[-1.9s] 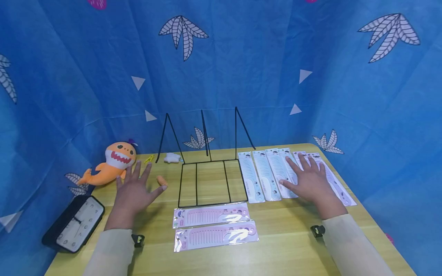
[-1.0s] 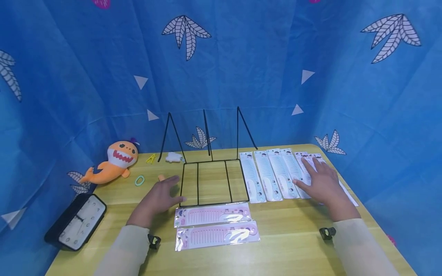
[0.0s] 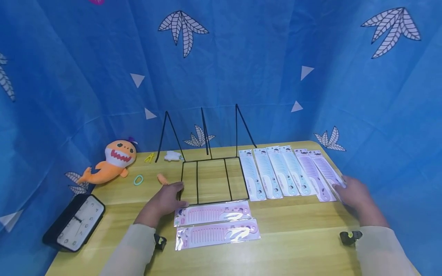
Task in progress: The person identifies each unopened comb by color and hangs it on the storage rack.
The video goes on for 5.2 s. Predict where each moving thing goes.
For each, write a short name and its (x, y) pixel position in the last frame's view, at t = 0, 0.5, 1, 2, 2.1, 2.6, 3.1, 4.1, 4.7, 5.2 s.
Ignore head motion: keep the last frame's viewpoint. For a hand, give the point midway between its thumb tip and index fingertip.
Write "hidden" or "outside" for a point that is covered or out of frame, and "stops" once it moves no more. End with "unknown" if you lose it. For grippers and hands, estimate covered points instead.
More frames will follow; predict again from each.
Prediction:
purple comb in clear packet: (331, 175) (332, 175) (330, 175) (324, 157) (320, 149) (288, 152) (213, 183) (185, 175) (188, 160) (186, 144)
right hand: (340, 179) (341, 185) (343, 187) (342, 166) (337, 163) (298, 169) (244, 187) (217, 181) (214, 170) (209, 156)

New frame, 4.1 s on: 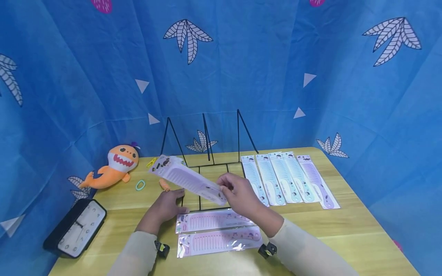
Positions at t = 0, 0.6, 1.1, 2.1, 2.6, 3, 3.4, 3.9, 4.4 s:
purple comb in clear packet: (189, 179) (191, 165) (189, 149) (180, 146) (176, 146) stops
right hand: (220, 186) (217, 175) (212, 161) (194, 159) (189, 159) (190, 160) (218, 169) (295, 167) (325, 181)

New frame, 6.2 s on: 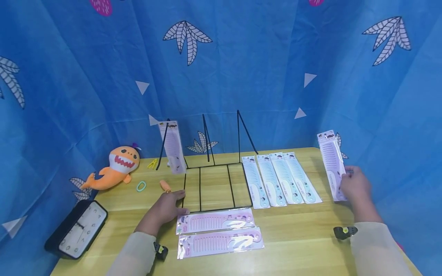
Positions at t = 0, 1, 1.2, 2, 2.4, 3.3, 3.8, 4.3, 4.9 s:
purple comb in clear packet: (334, 165) (316, 149) (311, 149) (220, 188) (190, 183) (187, 178) (183, 164) (179, 158) (176, 153)
right hand: (347, 170) (308, 160) (301, 162) (237, 194) (214, 190) (205, 183) (199, 171) (194, 166) (187, 163)

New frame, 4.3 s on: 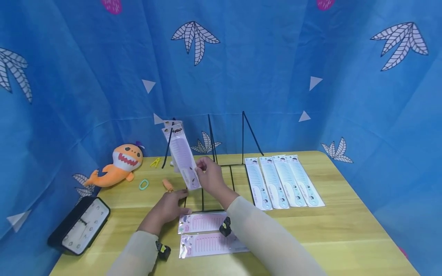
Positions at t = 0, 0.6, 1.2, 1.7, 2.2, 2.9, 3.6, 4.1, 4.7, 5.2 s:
pale green comb in clear packet: (305, 180) (305, 180) (305, 180) (305, 180) (305, 180) (308, 179) (318, 181) (320, 162) (308, 158) (290, 172)
right hand: (198, 166) (191, 163) (192, 165) (210, 179) (280, 179) (315, 189) (329, 186) (329, 173) (306, 174) (290, 186)

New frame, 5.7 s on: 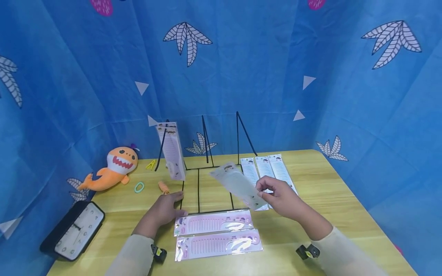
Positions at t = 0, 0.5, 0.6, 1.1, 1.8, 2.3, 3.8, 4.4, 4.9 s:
pale green comb in clear packet: (239, 186) (225, 183) (225, 183) (224, 181) (214, 155) (209, 147) (204, 144) stops
pale green comb in clear packet: (281, 172) (281, 172) (281, 172) (281, 172) (281, 172) (281, 172) (281, 172) (285, 179) (290, 177)
right hand: (260, 192) (247, 191) (247, 191) (243, 192) (228, 165) (221, 159) (267, 167) (298, 187) (301, 189)

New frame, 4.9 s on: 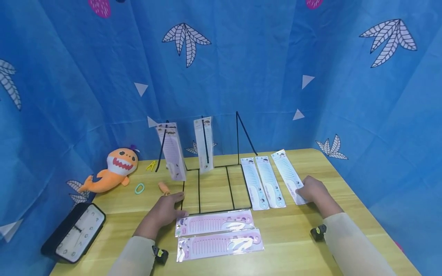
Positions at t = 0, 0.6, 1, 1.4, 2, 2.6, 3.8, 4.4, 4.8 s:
pale green comb in clear packet: (290, 176) (296, 160) (316, 149) (314, 148) (278, 173) (243, 182) (224, 162) (215, 152) (211, 147)
right hand: (302, 188) (310, 168) (305, 165) (298, 166) (272, 187) (251, 192) (231, 179) (225, 168) (220, 165)

